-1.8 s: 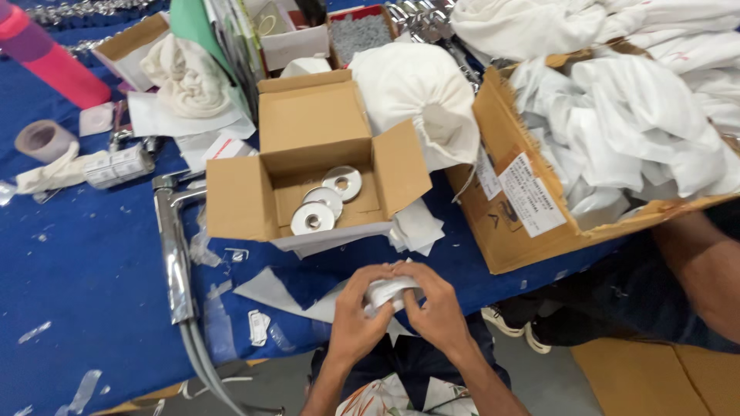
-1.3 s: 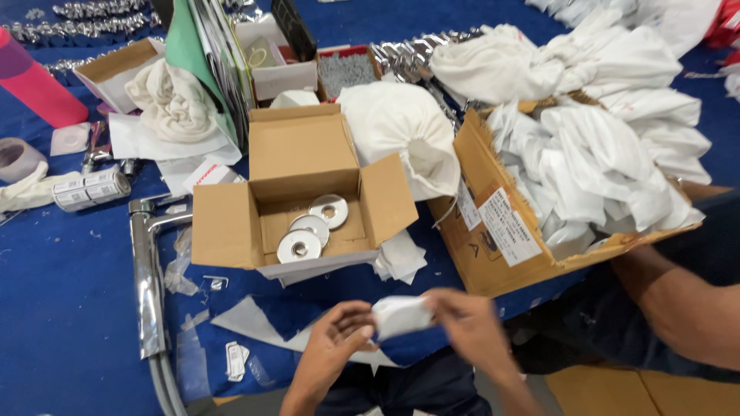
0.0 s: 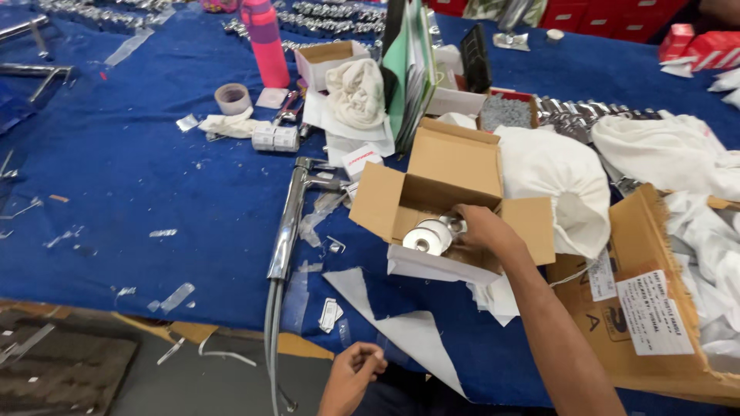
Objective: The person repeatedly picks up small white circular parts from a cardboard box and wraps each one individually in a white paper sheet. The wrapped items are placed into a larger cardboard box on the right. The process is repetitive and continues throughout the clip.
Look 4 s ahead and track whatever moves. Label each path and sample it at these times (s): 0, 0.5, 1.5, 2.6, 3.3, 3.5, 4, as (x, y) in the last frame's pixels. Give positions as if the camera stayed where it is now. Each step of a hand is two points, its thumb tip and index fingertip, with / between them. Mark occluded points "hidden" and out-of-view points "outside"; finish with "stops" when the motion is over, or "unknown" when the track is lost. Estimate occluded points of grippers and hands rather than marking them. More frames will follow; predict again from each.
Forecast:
white paper wrapper: hidden hidden hidden (509, 352) (481, 371) (490, 361) (475, 372)
left hand: (378, 354)/(381, 353) (378, 354)/(381, 354) (402, 335)/(399, 339) (487, 356)/(479, 350) (458, 331)/(450, 349) (478, 347)/(471, 338) (463, 336)/(458, 335)
right hand: (459, 229)/(453, 205) (582, 212)/(577, 205) (608, 220)/(618, 217) (506, 369)/(540, 333) (495, 376)/(506, 350) (492, 380)/(501, 349) (493, 372)/(488, 350)

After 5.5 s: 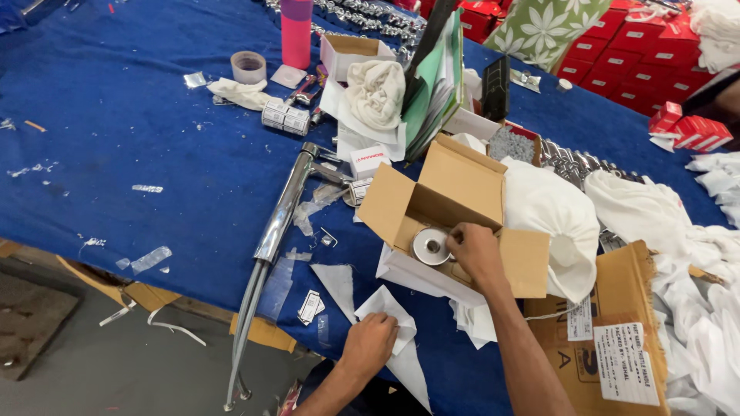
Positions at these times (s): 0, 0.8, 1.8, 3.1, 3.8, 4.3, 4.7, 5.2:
white paper wrapper: (386, 314) (390, 307) (418, 342) (411, 329) (415, 345) (425, 346) (429, 352) (435, 350)
round chrome flange: (453, 245) (476, 321) (428, 339) hidden hidden hidden hidden hidden
left hand: (397, 328)/(393, 328) (396, 315)/(393, 310) (419, 329)/(418, 326) (405, 347)/(413, 326) (412, 352)/(408, 343) (424, 363)/(420, 355) (420, 361)/(416, 353) (420, 355)/(434, 333)
right hand: (447, 240)/(453, 237) (457, 342)/(489, 287) (417, 340)/(420, 316) (420, 348)/(422, 336) (423, 353)/(429, 338) (435, 360)/(441, 341) stops

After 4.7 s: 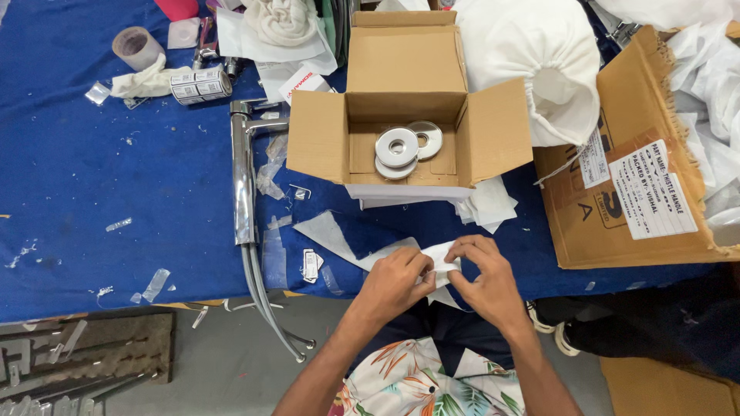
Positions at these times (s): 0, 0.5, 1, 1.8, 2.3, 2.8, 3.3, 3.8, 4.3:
left hand: (434, 275)/(427, 269) (432, 269)/(439, 243) (436, 272)/(442, 254) (413, 252)/(413, 254) (405, 239)/(403, 233) stops
right hand: (451, 269)/(450, 258) (449, 270)/(446, 255) (453, 269)/(449, 255) (692, 104)/(715, 85) (485, 173)/(483, 163) (427, 147)/(421, 118) (568, 114)/(569, 96) (569, 100)/(570, 91) (603, 134)/(610, 125)

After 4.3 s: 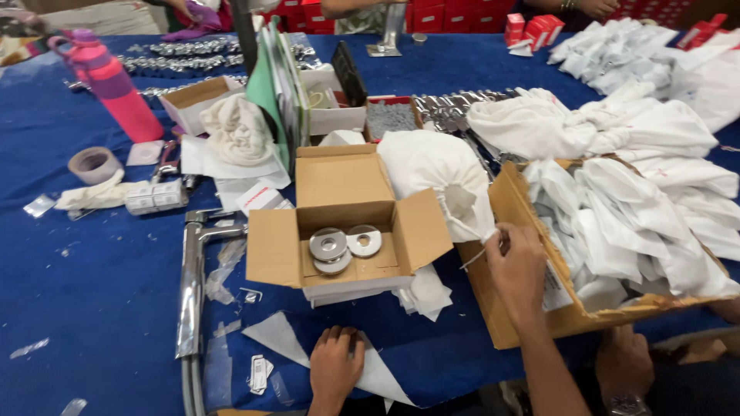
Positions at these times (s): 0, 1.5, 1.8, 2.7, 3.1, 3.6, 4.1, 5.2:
white paper wrapper: (490, 237) (408, 371) (421, 357) (406, 361) (398, 363) (347, 355) (351, 333) (365, 333)
round chrome flange: (363, 240) (363, 240) (363, 240) (363, 240) (363, 240) (361, 244) (378, 252) (385, 350)
left hand: (358, 335)/(353, 328) (396, 353)/(395, 349) (443, 351)/(438, 347) (452, 349)/(447, 338) (375, 380)/(376, 360) (341, 367)/(346, 355) (348, 346)/(347, 345) (373, 356)/(371, 352)
right hand: (495, 234)/(499, 227) (434, 372)/(431, 358) (438, 334)/(428, 333) (469, 374)/(455, 383) (406, 369)/(410, 347) (359, 253)/(379, 238) (375, 276)/(394, 238) (388, 349)/(388, 327)

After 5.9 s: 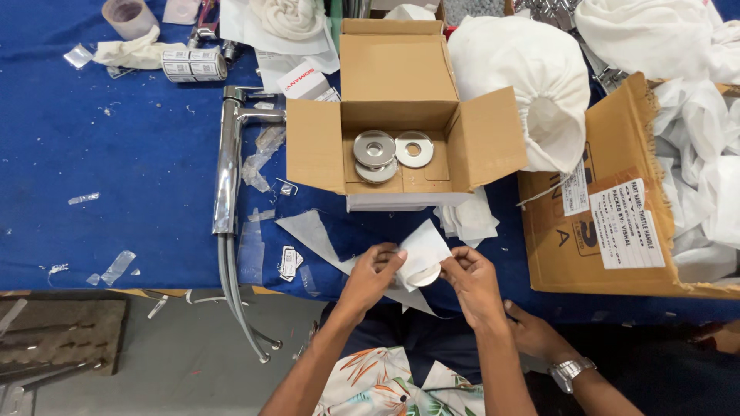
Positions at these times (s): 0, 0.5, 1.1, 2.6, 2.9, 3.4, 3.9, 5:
white paper wrapper: (422, 251) (421, 253) (487, 223) (471, 220) stops
white paper wrapper: hidden hidden hidden (471, 294) (468, 296) (473, 291) (447, 299) (411, 277)
left hand: (402, 253)/(396, 250) (410, 260)/(408, 258) (411, 265)/(402, 256) (452, 292)/(450, 268) (452, 283)/(440, 293) (451, 298)/(446, 266) (434, 274)/(426, 272) (387, 271)/(378, 251)
right hand: (443, 260)/(444, 256) (459, 258)/(448, 244) (497, 224)/(506, 213) (497, 296)/(519, 276) (491, 294)/(509, 269) (502, 292)/(519, 270) (450, 315)/(475, 269) (436, 269)/(438, 261)

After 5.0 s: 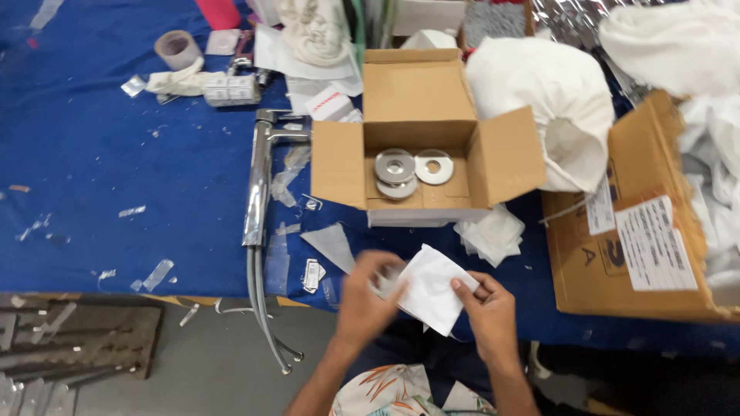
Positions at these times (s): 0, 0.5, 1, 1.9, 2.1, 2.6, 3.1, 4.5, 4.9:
white paper wrapper: (432, 289) (417, 256) (409, 269) (405, 258) (415, 260) (441, 305) (445, 278) (449, 284) (457, 288)
round chrome flange: (434, 166) (434, 166) (445, 171) (450, 285) (448, 288) hidden hidden hidden hidden
left hand: (408, 283)/(399, 262) (421, 293)/(415, 277) (428, 292)/(419, 290) (424, 285)/(422, 279) (435, 292)/(432, 284) (440, 299)/(438, 296) (419, 280)/(423, 280) (435, 288)/(432, 278) (441, 298)/(442, 275)
right hand: (458, 281)/(460, 274) (429, 262)/(439, 271) (446, 169)/(465, 151) (457, 287)/(469, 275) (458, 287)/(462, 270) (461, 286)/(455, 283) (471, 293)/(473, 259) (469, 287)/(471, 275) (480, 286)/(474, 276)

